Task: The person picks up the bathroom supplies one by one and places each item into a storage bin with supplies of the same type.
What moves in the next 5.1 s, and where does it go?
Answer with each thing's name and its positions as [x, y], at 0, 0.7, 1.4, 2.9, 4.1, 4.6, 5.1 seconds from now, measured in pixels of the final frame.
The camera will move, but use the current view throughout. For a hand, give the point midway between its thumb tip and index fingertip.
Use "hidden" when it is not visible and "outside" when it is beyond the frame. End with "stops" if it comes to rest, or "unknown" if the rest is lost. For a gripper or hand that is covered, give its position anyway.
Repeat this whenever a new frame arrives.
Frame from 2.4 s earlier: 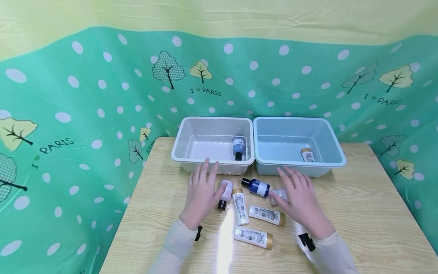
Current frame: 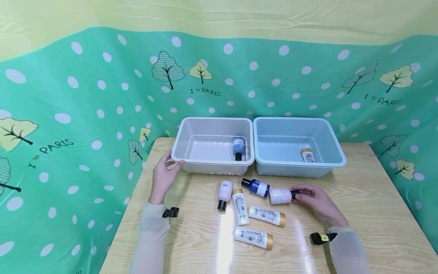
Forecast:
pale pink bottle with black cap: [283, 196] [282, 182] [255, 138] [223, 127] [221, 146] stops
right hand: [293, 193] [294, 178] [267, 132] [227, 121] [234, 120] [246, 136] [259, 165]

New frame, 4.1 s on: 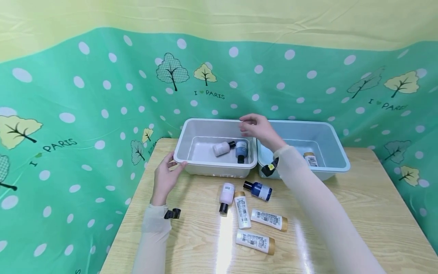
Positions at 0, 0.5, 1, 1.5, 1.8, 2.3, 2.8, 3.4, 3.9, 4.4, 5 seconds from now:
dark blue bottle with black cap: [259, 190] [259, 190] [259, 190] [259, 190] [259, 190] [259, 190] [259, 191] [259, 193] [258, 191] [259, 183] [253, 156]
right hand: [237, 122] [249, 138] [263, 168] [264, 183] [265, 188] [264, 190] [265, 192] [266, 191] [267, 191] [270, 182] [263, 153]

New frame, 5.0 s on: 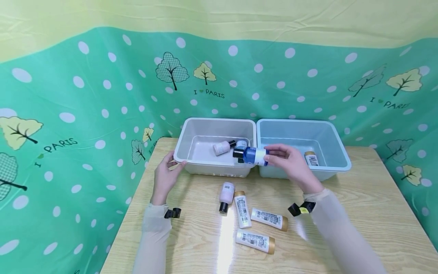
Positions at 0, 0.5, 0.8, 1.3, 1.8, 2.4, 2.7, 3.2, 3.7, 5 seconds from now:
dark blue bottle with black cap: [252, 155] [238, 131] [230, 122] [223, 121] [224, 129] [225, 143] [231, 160] stops
right hand: [263, 153] [248, 127] [239, 118] [230, 116] [229, 124] [231, 127] [229, 124] [230, 126] [234, 143] [229, 187]

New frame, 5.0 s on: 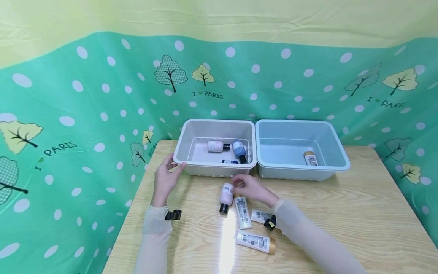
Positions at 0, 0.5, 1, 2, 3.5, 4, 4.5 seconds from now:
pale pink bottle with black cap: [226, 197] [226, 197] [226, 197] [228, 198] [227, 132] [226, 123] [229, 130]
right hand: [228, 188] [222, 188] [220, 189] [226, 189] [229, 122] [229, 114] [233, 120]

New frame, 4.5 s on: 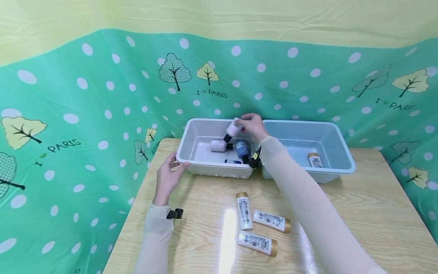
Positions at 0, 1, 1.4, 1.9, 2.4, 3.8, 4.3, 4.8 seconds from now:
pale pink bottle with black cap: [233, 130] [212, 155] stops
right hand: [237, 120] [239, 116] [243, 118] [247, 129] [252, 144] [283, 182] [331, 166] [358, 165]

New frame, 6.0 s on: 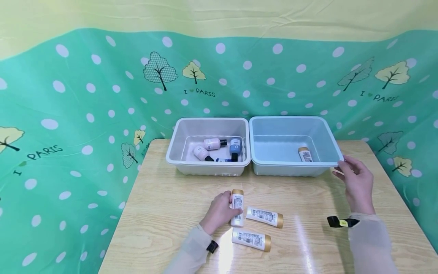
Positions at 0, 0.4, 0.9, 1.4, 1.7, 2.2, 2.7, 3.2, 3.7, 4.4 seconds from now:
white bottle with gold cap: [237, 208] [234, 205] [234, 204] [244, 201] [251, 192] [259, 160] [268, 136] [281, 128] [280, 133] [275, 155]
left hand: [236, 206] [232, 203] [232, 200] [242, 197] [249, 187] [257, 155] [266, 131] [279, 125] [279, 132] [282, 125]

